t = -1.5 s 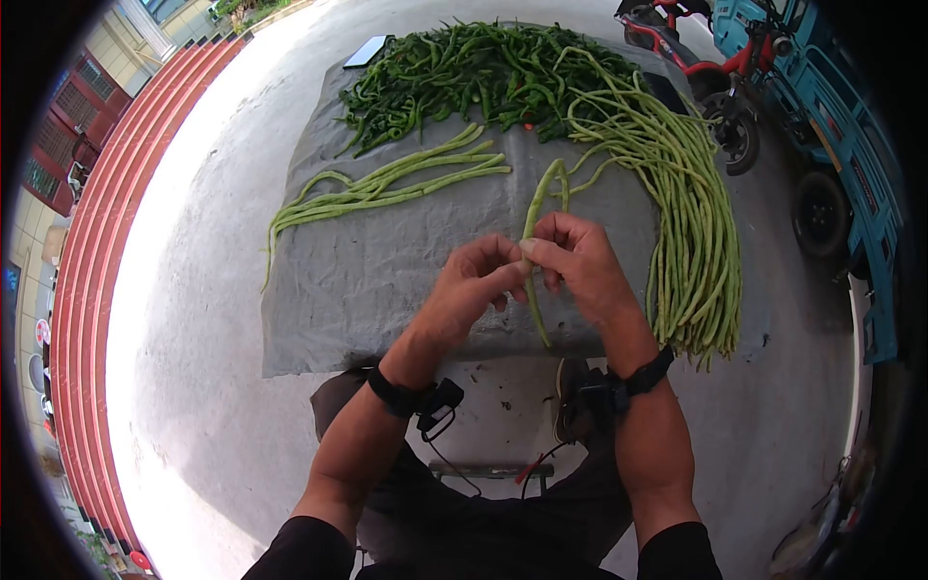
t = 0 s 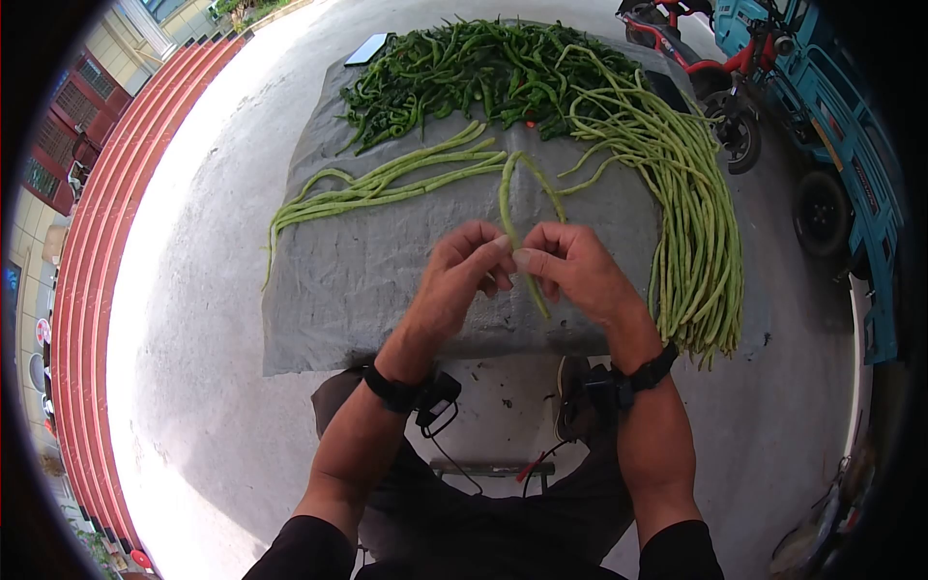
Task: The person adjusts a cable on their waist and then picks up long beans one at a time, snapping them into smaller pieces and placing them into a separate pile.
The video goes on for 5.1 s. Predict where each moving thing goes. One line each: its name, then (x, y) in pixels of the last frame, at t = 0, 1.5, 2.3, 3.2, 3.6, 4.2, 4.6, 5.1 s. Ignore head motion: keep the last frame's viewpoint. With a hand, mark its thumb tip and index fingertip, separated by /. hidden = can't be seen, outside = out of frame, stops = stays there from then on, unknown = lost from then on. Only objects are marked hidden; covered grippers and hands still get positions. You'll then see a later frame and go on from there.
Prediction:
long green bean: (506, 177) (523, 172) (496, 218) (461, 215) (489, 226) (500, 247) (527, 228) (643, 152)
left hand: (502, 239)/(509, 250) (531, 298)/(528, 299) (485, 244)/(503, 222) (425, 213)/(445, 199) (415, 208)/(438, 191) (445, 211)/(470, 208) (463, 218)/(493, 216) (485, 224)/(507, 226)
right hand: (517, 255)/(524, 265) (518, 239)/(526, 255) (521, 269)/(527, 270) (510, 257)/(513, 231) (512, 252)/(519, 249) (513, 273)/(525, 270) (539, 235)/(520, 238) (663, 175)/(635, 163)

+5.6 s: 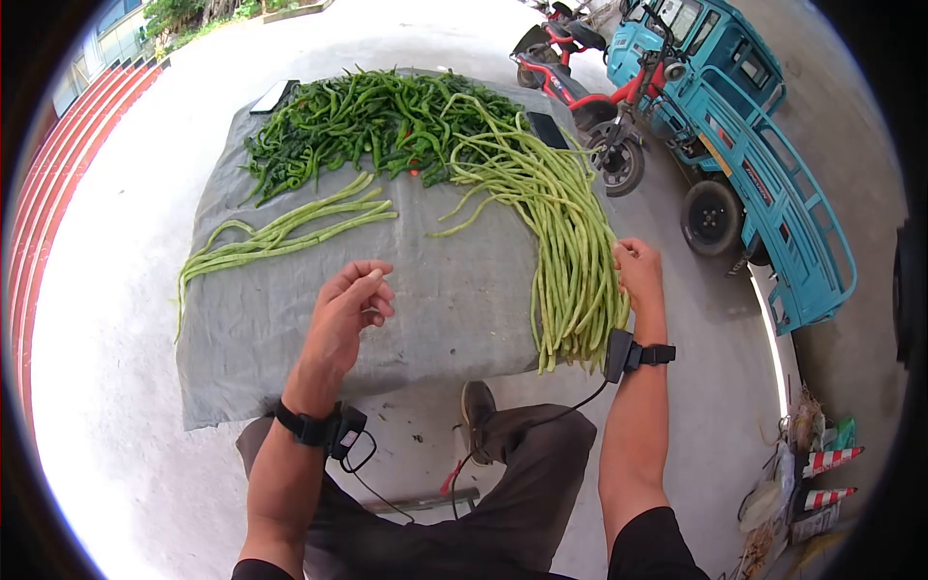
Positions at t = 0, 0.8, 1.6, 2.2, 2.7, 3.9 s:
long green bean: hidden hidden (268, 252) (274, 256) (279, 262) (349, 316)
left hand: (375, 273)/(387, 270) (377, 281)/(385, 276) (323, 266)/(311, 236) (314, 267)/(305, 246) (314, 265)/(314, 253) (394, 307)/(389, 296)
right hand: (614, 243)/(613, 247) (636, 258)/(635, 259) (434, 249)/(433, 247) (447, 262)/(449, 261) (444, 264)/(447, 264) (429, 255)/(419, 265)

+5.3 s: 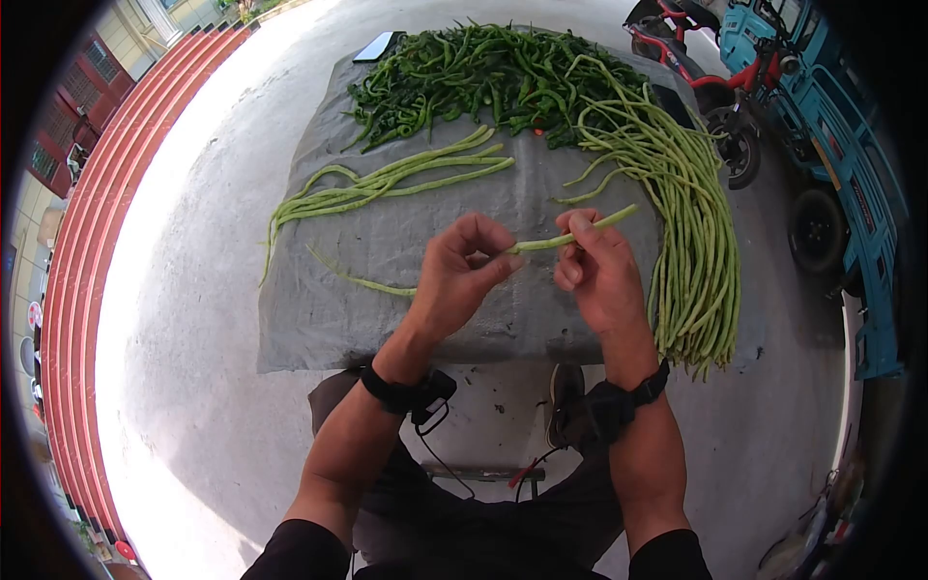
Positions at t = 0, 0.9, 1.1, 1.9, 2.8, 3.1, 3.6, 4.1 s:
long green bean: (461, 270) (472, 279) (473, 282) (478, 289) (480, 285) (487, 267) (483, 250) (492, 256)
left hand: (517, 261)/(507, 246) (524, 259)/(519, 252) (525, 261)/(521, 261) (528, 267)/(523, 273) (531, 276)/(526, 269) (510, 271)/(507, 255) (485, 260)/(485, 248) (492, 264)/(495, 243)
right hand: (582, 217)/(564, 223) (580, 224)/(569, 215) (581, 224)/(572, 210) (582, 219)/(572, 220) (585, 217)/(579, 223) (598, 212)/(593, 222) (550, 250)/(553, 270) (532, 266)/(538, 249)

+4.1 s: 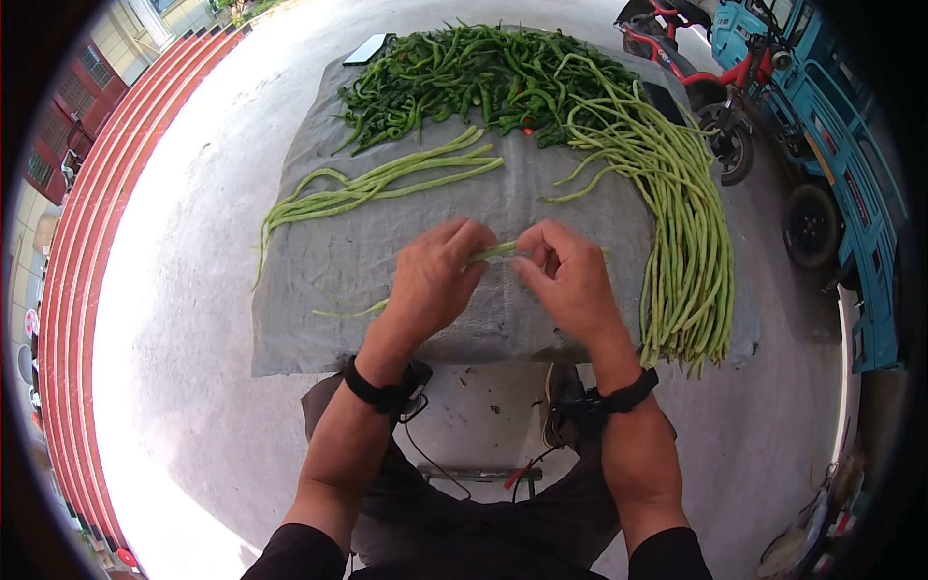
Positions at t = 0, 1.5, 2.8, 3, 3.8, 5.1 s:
long green bean: (481, 257) (663, 151) (757, 219) (740, 217) (725, 227) hidden
left hand: (481, 264)/(484, 243) (499, 264)/(509, 248) (522, 272)/(528, 268) (520, 272)/(526, 266) (519, 283)/(519, 276) (400, 210)/(387, 180)
right hand: (521, 265)/(527, 248) (643, 201)/(649, 200) (755, 237)/(754, 229) (737, 233)/(737, 228) (727, 233)/(724, 226) (543, 224)/(540, 222)

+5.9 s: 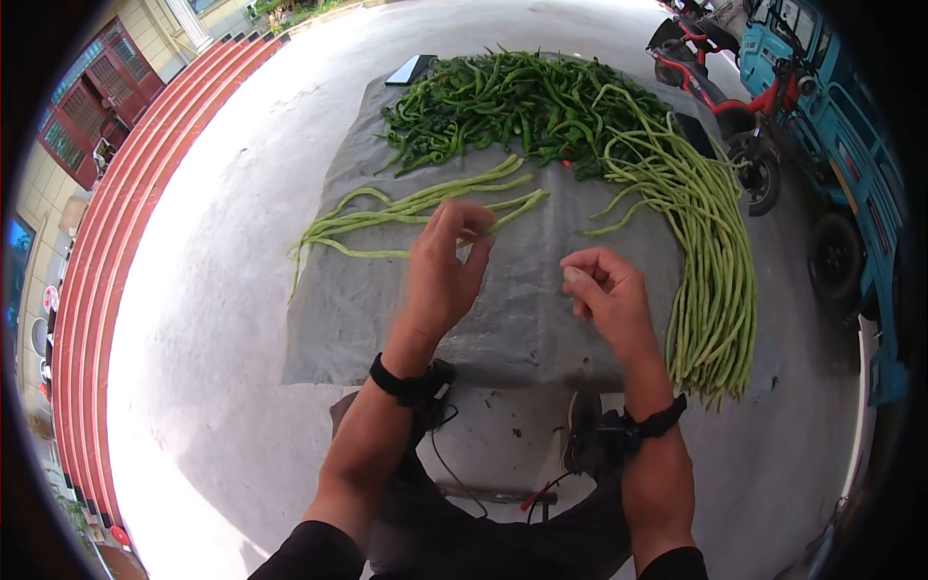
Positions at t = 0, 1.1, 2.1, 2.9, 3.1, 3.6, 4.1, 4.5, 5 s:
long green bean: (406, 254) (535, 277) (526, 303) (528, 307) (528, 305) (515, 295) (500, 289) (514, 293) (516, 299)
left hand: (488, 238)/(487, 220) (531, 286)/(531, 276) (556, 297)/(552, 289) (557, 298)/(554, 298) (558, 297)/(553, 300) (548, 285)/(538, 285) (533, 269)/(525, 273) (537, 283)/(534, 273) (548, 294)/(544, 284)
right hand: (567, 271)/(565, 270) (609, 267)/(616, 259) (594, 274)/(602, 263) (588, 264)/(591, 272) (589, 261)/(589, 271) (636, 243)/(629, 246) (666, 239)/(658, 230) (665, 244)/(655, 220) (625, 252)/(617, 237)

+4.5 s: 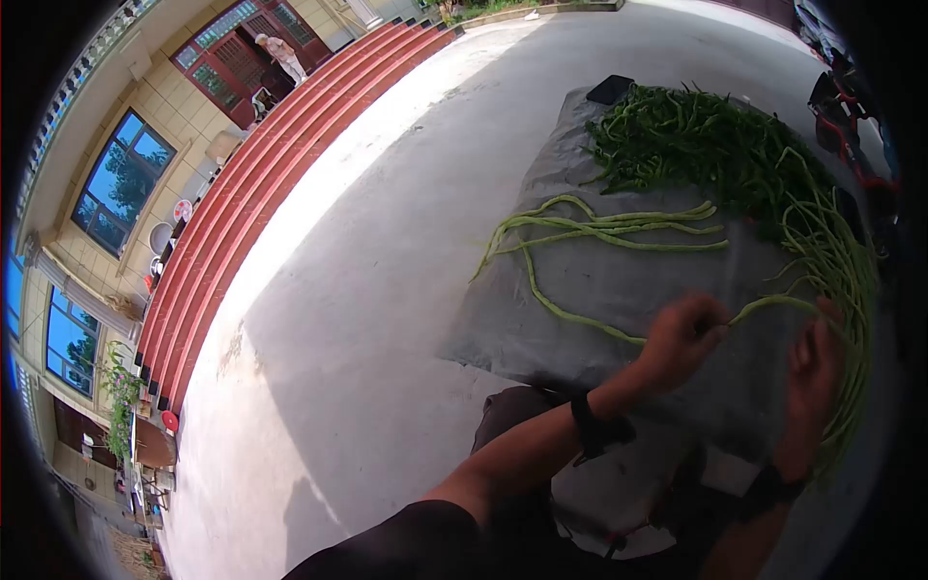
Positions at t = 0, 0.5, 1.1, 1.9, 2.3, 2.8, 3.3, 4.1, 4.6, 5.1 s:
long green bean: (696, 335) (698, 341) (710, 332) (719, 322) (702, 321) (703, 328) (700, 325) (703, 283) (694, 264) (697, 270)
left hand: (719, 330)/(719, 321) (726, 344)/(725, 333) (720, 338)/(718, 329) (709, 331)/(712, 319) (706, 329)/(704, 318) (701, 337)/(695, 325) (691, 336)/(688, 322) (678, 294)/(676, 271) (668, 281)/(658, 248) (671, 282)/(660, 252)
right hand: (822, 323)/(819, 298) (793, 323)/(789, 306) (819, 314)/(812, 313) (834, 317)/(828, 316) (835, 317)/(828, 309) (838, 319)/(832, 310) (838, 327)/(834, 294) (819, 381)/(796, 341) (788, 342)/(791, 320) (791, 345)/(790, 334)

